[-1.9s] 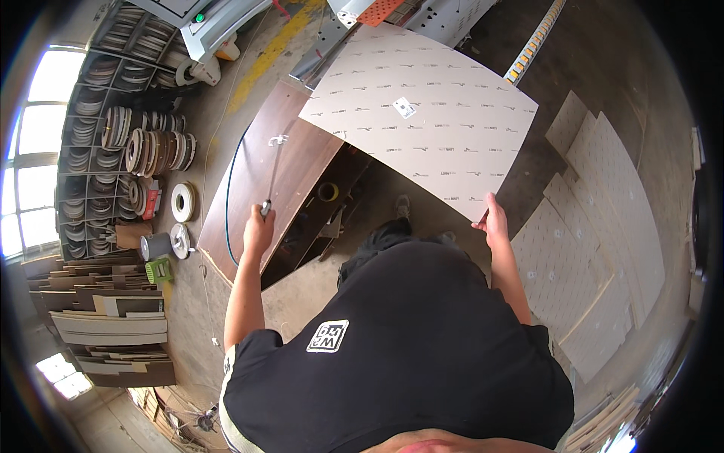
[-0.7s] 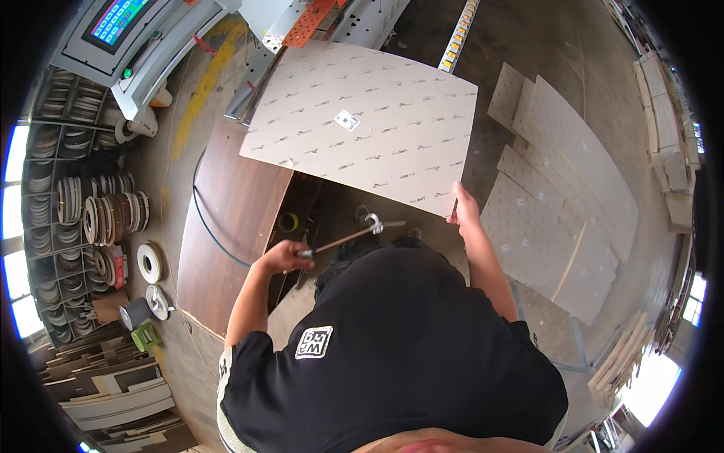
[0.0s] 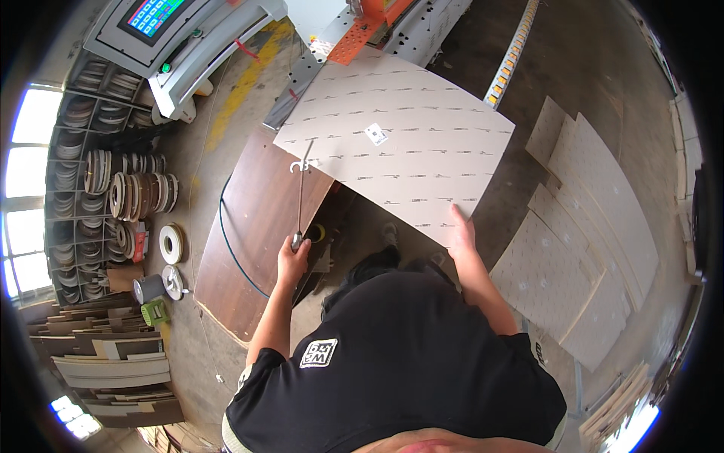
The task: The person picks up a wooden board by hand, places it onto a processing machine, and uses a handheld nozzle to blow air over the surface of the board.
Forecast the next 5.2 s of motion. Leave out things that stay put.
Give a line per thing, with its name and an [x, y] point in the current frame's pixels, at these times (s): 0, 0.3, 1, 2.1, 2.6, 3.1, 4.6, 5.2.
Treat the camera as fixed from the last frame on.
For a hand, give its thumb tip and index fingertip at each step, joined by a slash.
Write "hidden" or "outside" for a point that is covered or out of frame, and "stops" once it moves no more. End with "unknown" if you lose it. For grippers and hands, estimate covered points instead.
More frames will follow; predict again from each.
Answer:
metal air nozzle wand: [301, 198] [334, 226] [205, 103] hidden hidden hidden hidden hidden
wide beige laminated board: [396, 142] [407, 117] outside outside outside outside hidden hidden
left hand: [309, 242]/[303, 246] [322, 266]/[312, 262] [236, 101]/[231, 100] [486, 291]/[490, 286] [495, 287]/[492, 281] [526, 296]/[521, 294] [529, 323]/[524, 321] [570, 294]/[567, 301]
right hand: [452, 207]/[453, 201] [468, 178]/[463, 174] [482, 218]/[481, 216] [460, 343]/[453, 344] [514, 343]/[508, 340] [545, 339]/[540, 340] [571, 348]/[568, 345] [567, 385]/[569, 374]

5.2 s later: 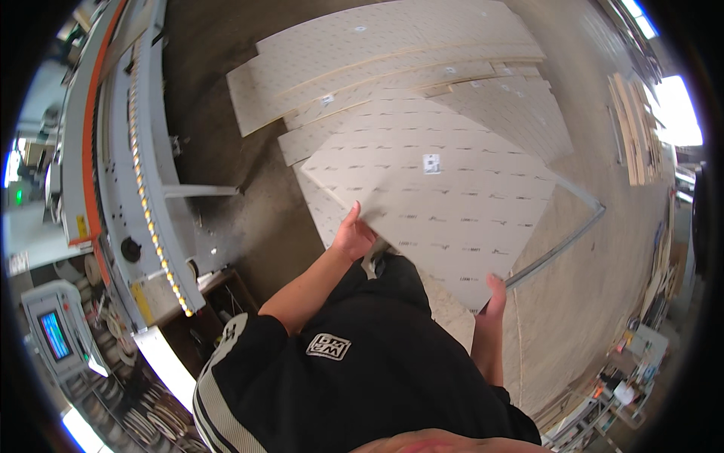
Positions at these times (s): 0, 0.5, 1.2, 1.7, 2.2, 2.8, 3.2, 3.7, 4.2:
metal air nozzle wand: hidden [96, 319] [96, 319] [96, 319] [94, 338] [137, 320] [174, 295] [162, 341] [177, 378]
wide beige laminated board: [430, 187] [273, 255] [189, 274] [190, 263] [183, 268] [171, 271] [166, 274] stops
left hand: [357, 203]/[379, 202] [272, 333]/[271, 309] [190, 328]/[198, 320] [112, 310]/[112, 311] [99, 332]/[99, 335] [144, 341]/[144, 345] [181, 327]/[181, 329] [181, 359]/[185, 362] [193, 394]/[196, 400]
right hand: [488, 277]/[482, 257] [381, 268]/[373, 266] [236, 266]/[247, 267] [220, 272]/[234, 265] [227, 285]/[236, 287] [219, 285]/[228, 285] [216, 287]/[227, 287] [215, 283]/[225, 287] [214, 276]/[222, 279]

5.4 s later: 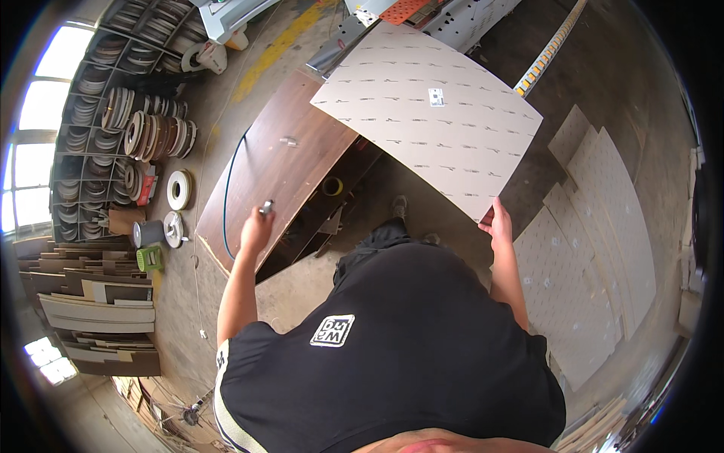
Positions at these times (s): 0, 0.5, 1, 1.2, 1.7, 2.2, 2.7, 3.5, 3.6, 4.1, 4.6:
metal air nozzle wand: [278, 176] [320, 129] [329, 153] [307, 124] [328, 139] [347, 143] [401, 228] [411, 243] [416, 241] [471, 219] [526, 163]
wide beige laminated board: [430, 113] [429, 108] [435, 108] [435, 106] [444, 87] [477, 65] outside stops
narrow beige laminated board: [541, 324] [541, 324] [541, 324] [541, 324] [541, 324] [541, 324] [541, 324] [540, 292] [543, 296] [551, 322] [564, 288]
left hand: [273, 213]/[263, 214] [330, 159]/[328, 168] [309, 187]/[301, 185] [303, 158]/[293, 162] [315, 181]/[306, 182] [328, 175]/[320, 173] [377, 228]/[372, 212] [409, 257]/[401, 247] [412, 255]/[406, 246] [453, 229]/[448, 224] [503, 177]/[492, 162]
right hand: [496, 197]/[486, 202] [500, 190]/[487, 197] [471, 212]/[489, 207] [458, 216]/[489, 207] [463, 189]/[491, 187] [488, 141]/[510, 147] [487, 267]/[482, 263] [491, 275]/[492, 265] [491, 275]/[490, 266] [508, 328]/[506, 325] [529, 357]/[532, 348]

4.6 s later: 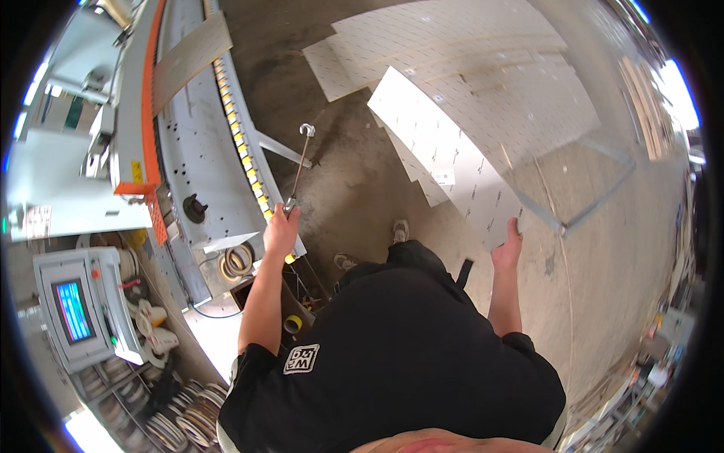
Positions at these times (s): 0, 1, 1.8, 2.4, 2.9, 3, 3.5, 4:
metal air nozzle wand: [300, 169] [239, 310] [228, 329] [233, 305] [237, 295] [239, 296] [227, 295] [308, 273]
narrow beige laminated board: [448, 156] [274, 218] [234, 232] [215, 219] [214, 178] [216, 165] [208, 129] [168, 50]
left hand: [297, 209]/[285, 212] [276, 336]/[276, 330] [261, 345]/[261, 352] [258, 324]/[261, 328] [263, 315]/[265, 319] [264, 314]/[266, 319] [239, 327]/[234, 331] [296, 308]/[286, 305]
right hand: [513, 219]/[507, 208] [357, 171]/[343, 182] [262, 226]/[241, 197] [232, 231]/[207, 214] [217, 193]/[195, 178] [213, 182]/[193, 166] [202, 167]/[200, 157] [376, 167]/[373, 173]

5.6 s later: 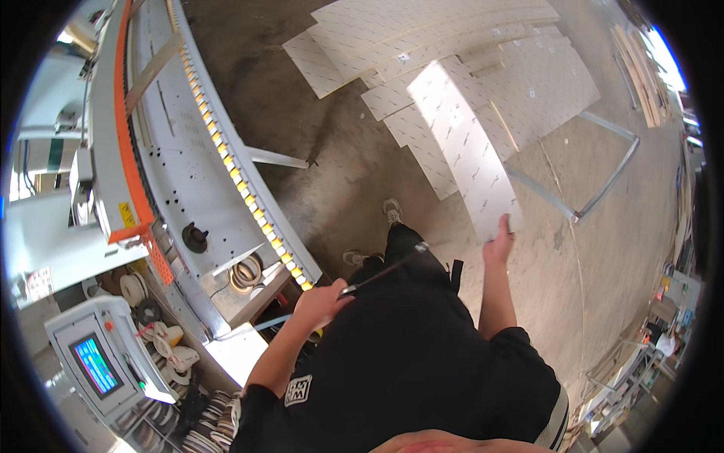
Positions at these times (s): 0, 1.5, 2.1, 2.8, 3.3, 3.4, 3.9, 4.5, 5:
metal air nozzle wand: [382, 272] [239, 354] [252, 345] [250, 325] [217, 290] [212, 283] [230, 276] [335, 287] [347, 283]
narrow beige laminated board: [466, 147] [235, 261] [216, 275] [202, 260] [197, 217] [194, 206] [188, 176] [176, 120] [176, 120]
left hand: [350, 298]/[339, 290] [268, 368]/[268, 369] [282, 361]/[283, 367] [278, 341]/[281, 345] [244, 304]/[248, 307] [238, 297]/[242, 299] [256, 301]/[258, 301] [322, 323]/[313, 320] [346, 317]/[334, 317]
right hand: [502, 215]/[502, 207] [292, 196]/[292, 198] [269, 246]/[235, 222] [245, 250]/[214, 238] [226, 219]/[198, 206] [222, 210]/[195, 198] [210, 186]/[186, 174] [398, 162]/[393, 168] [410, 164]/[406, 171]

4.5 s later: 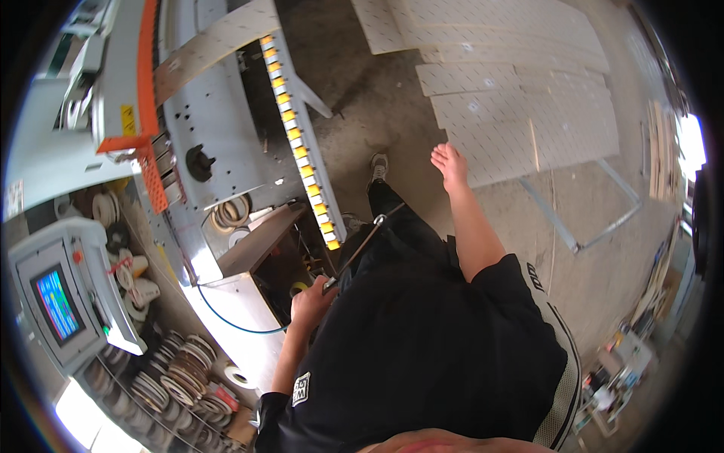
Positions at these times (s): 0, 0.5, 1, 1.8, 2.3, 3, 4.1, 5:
metal air nozzle wand: [356, 251] [364, 246] [372, 251] [443, 201] [305, 228] [215, 319] [114, 294] [139, 296]
narrow beige laminated board: [489, 136] [489, 136] [487, 109] [503, 135] [426, 115] [290, 195] [253, 175] [243, 175]
left hand: [337, 288]/[324, 283] [358, 285]/[343, 282] [370, 281]/[357, 276] [387, 221]/[369, 212] [307, 258]/[298, 254] [250, 318]/[253, 321] [130, 254]/[131, 256] [233, 199]/[222, 214]
right hand: [446, 143]/[437, 146] [444, 147]/[435, 152] [453, 130]/[443, 127] [550, 206]/[545, 197] [525, 191]/[509, 171] [412, 154]/[391, 153] [372, 172]/[379, 173] [322, 158]/[342, 162]

